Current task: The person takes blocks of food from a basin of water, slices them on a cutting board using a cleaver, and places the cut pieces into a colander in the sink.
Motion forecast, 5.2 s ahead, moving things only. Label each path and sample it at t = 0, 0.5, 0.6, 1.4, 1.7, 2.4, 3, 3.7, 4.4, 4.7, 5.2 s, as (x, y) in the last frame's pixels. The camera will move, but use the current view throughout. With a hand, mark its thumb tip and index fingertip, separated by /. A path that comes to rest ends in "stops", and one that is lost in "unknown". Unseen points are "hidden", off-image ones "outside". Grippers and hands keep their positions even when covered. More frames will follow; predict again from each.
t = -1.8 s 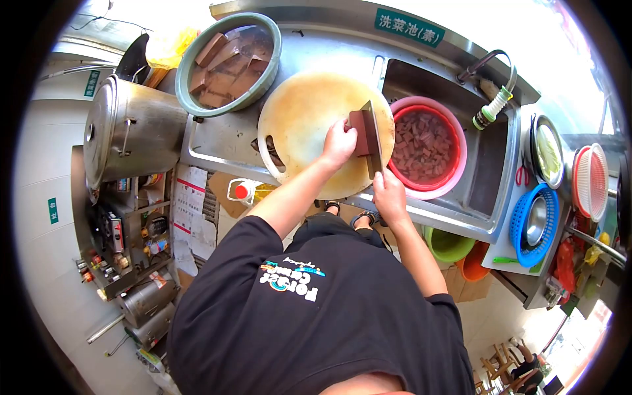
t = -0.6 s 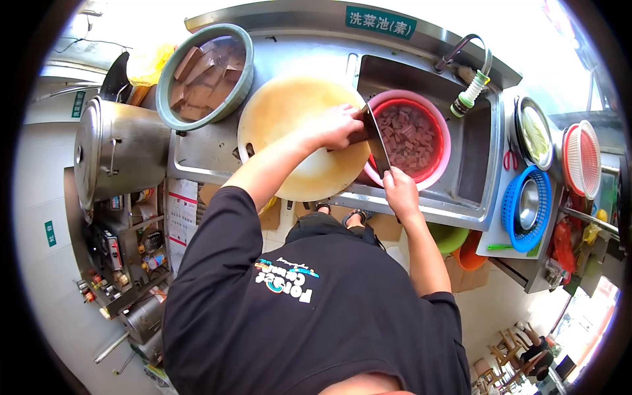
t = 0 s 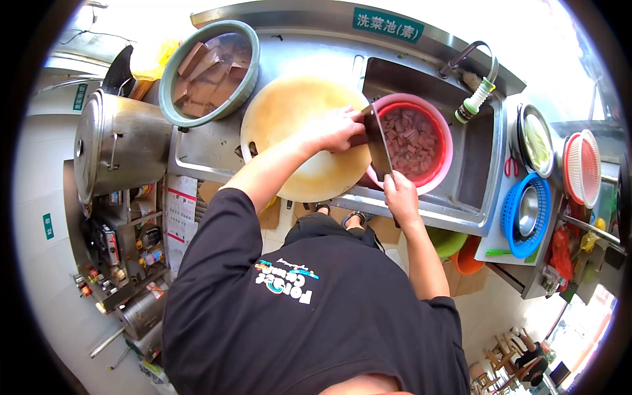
steel cleaver: (377, 144) (373, 145) (372, 143) (365, 146) (361, 147) (354, 146) (347, 148) (343, 147) (377, 158) (375, 188) (389, 163)
reddish-brown blood tofu block: (359, 131) (356, 131) (354, 133) (349, 134) (348, 135) (353, 132) (352, 133) (350, 132) (344, 135) (352, 134) hidden
left hand: (355, 139)/(361, 134) (355, 141)/(355, 135) (355, 141)/(355, 135) (347, 142)/(346, 138) (347, 143)/(343, 138) (334, 143)/(337, 139) (327, 144)/(330, 140) (329, 144)/(325, 141) (326, 135)/(324, 134) (335, 118)/(342, 124) (372, 93)/(372, 104)
right hand: (385, 178)/(383, 175) (380, 177)/(378, 176) (380, 178)/(378, 178) (374, 177)/(371, 178) (371, 176)/(369, 178) (365, 178)/(363, 178) (359, 179)/(357, 174) (354, 182)/(353, 182) (388, 195)/(386, 194) (392, 216)/(391, 206) (393, 195)/(392, 187)

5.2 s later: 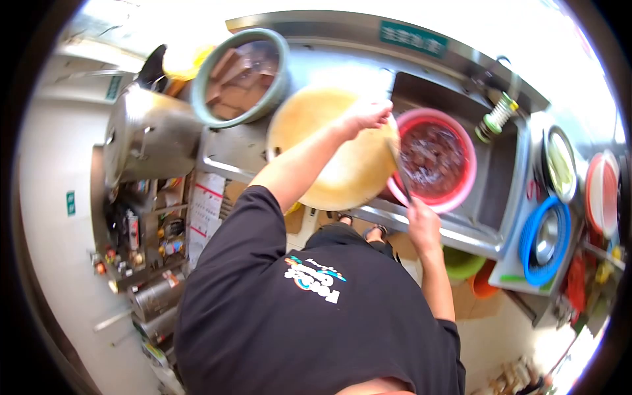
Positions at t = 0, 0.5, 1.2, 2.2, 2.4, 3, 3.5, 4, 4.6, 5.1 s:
steel cleaver: (400, 172) (431, 157) (418, 159) (417, 160) (423, 156) (388, 145) (370, 142) (360, 144) (391, 145) (378, 144)
reddish-brown blood tofu block: hidden hidden (234, 78) (236, 76) (227, 75) (341, 142) (358, 138) stops
left hand: (383, 101)/(383, 112) (241, 73)/(234, 63) (232, 91)/(229, 75) (238, 87)/(233, 77) (234, 81)/(227, 75) (343, 130)/(343, 128) (357, 137)/(353, 131) (356, 138)/(351, 130) (350, 137)/(341, 130) (355, 138)/(352, 130)
right hand: (402, 204)/(402, 196) (434, 191)/(433, 192) (417, 190)/(414, 199) (416, 193)/(412, 200) (420, 193)/(416, 198) (394, 180)/(392, 176) (377, 182)/(377, 173) (368, 181)/(367, 177) (400, 178)/(398, 176) (383, 181)/(382, 174)

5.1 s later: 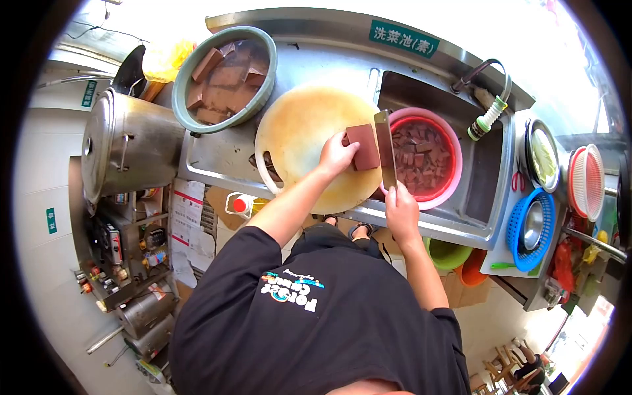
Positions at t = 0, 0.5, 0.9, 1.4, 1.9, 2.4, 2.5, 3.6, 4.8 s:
steel cleaver: (385, 151) (378, 152) (402, 158) (392, 157) (390, 160) (385, 158) (386, 157) (376, 156) (364, 158)
left hand: (358, 144)/(354, 135) (359, 140)/(341, 129) (360, 161)/(369, 124) (366, 152)/(375, 145) (365, 153)/(374, 147) (364, 153)/(369, 148) (366, 153)/(367, 148) (354, 154)/(358, 150) (346, 153)/(348, 150)
right hand: (390, 188)/(388, 181) (383, 190)/(380, 183) (410, 192)/(411, 183) (401, 190)/(401, 187) (399, 191)/(398, 187) (393, 190)/(391, 187) (393, 190)/(391, 188) (383, 190)/(382, 188) (375, 192)/(372, 187)

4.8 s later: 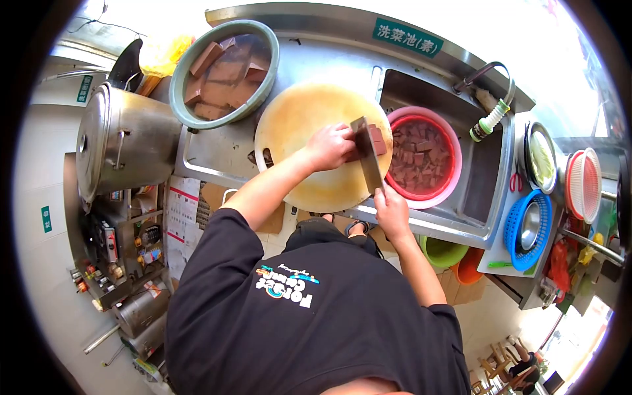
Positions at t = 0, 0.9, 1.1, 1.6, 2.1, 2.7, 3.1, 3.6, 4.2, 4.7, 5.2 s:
steel cleaver: (366, 157) (358, 156) (359, 156) (356, 162) (394, 185) (373, 157) (441, 173) (463, 171) (435, 165) (425, 164) (421, 164)
reddish-brown blood tofu block: (371, 141) (369, 141) (369, 142) (368, 142) (366, 144) (367, 137) (427, 152) hidden hidden hidden hidden
left hand: (349, 151)/(351, 149) (341, 154)/(342, 152) (342, 154)/(341, 152) (342, 155)/(340, 153) (366, 152)/(356, 124) (376, 156)/(361, 121) (432, 158)/(417, 149) (420, 151)/(417, 147) (212, 62)/(196, 63) (228, 53)/(206, 55) (236, 79)/(219, 67)
right hand: (377, 191)/(374, 187) (369, 191)/(368, 191) (369, 191)/(368, 190) (369, 194)/(367, 194) (394, 211)/(391, 221) (372, 179)/(368, 187) (437, 192)/(434, 202) (456, 208)/(458, 197) (435, 195)/(432, 199) (422, 196)/(419, 199) (418, 194)/(414, 197)

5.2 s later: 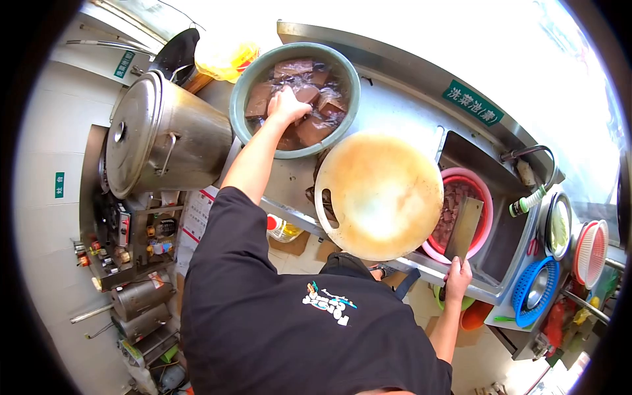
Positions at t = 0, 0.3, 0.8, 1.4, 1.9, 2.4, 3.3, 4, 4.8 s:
steel cleaver: (464, 230) (462, 232) (466, 242) (474, 236) (444, 219) (437, 221) (418, 229) (444, 218) (440, 220)
reddish-brown blood tofu block: (302, 95) (300, 94) (307, 96) (335, 130) (407, 206) (416, 206) stops
left hand: (308, 109)/(289, 89) (303, 108)/(289, 88) (305, 110)/(298, 97) (337, 123)/(343, 117) (413, 201)/(409, 196) (420, 206)/(412, 195) (418, 206)/(410, 193) (420, 205)/(396, 186) (410, 200)/(401, 190)
right hand: (457, 257)/(452, 258) (455, 260)/(451, 261) (455, 269)/(450, 271) (466, 259)/(462, 262) (439, 251)/(434, 248) (431, 254)/(430, 246) (415, 264)/(414, 259) (443, 247)/(439, 243) (434, 254)/(433, 246)

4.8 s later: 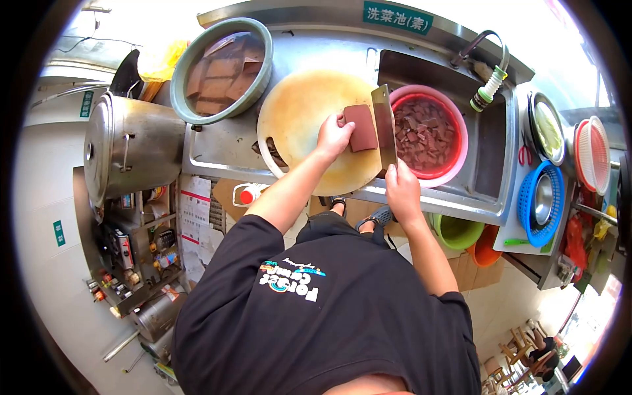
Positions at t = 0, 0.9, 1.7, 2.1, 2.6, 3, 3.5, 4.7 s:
steel cleaver: (384, 128) (402, 135) (398, 133) (393, 139) (389, 140) (384, 140) (379, 140) (369, 137)
reddish-brown blood tofu block: (360, 127) (372, 125) (376, 124) (374, 126) (370, 128) (365, 128) (361, 129) (368, 125)
left hand: (353, 123)/(345, 118) (359, 142)/(362, 106) (367, 131)/(377, 126) (367, 131)/(375, 127) (367, 132)/(370, 127) (363, 134)/(367, 128) (359, 135)/(362, 130) (348, 135)/(351, 133)
right hand: (389, 167)/(387, 159) (412, 169)/(413, 160) (406, 167)/(407, 167) (403, 169)/(402, 168) (397, 170)/(396, 169) (395, 169)/(393, 171) (390, 170)/(388, 171) (380, 171)/(378, 173)

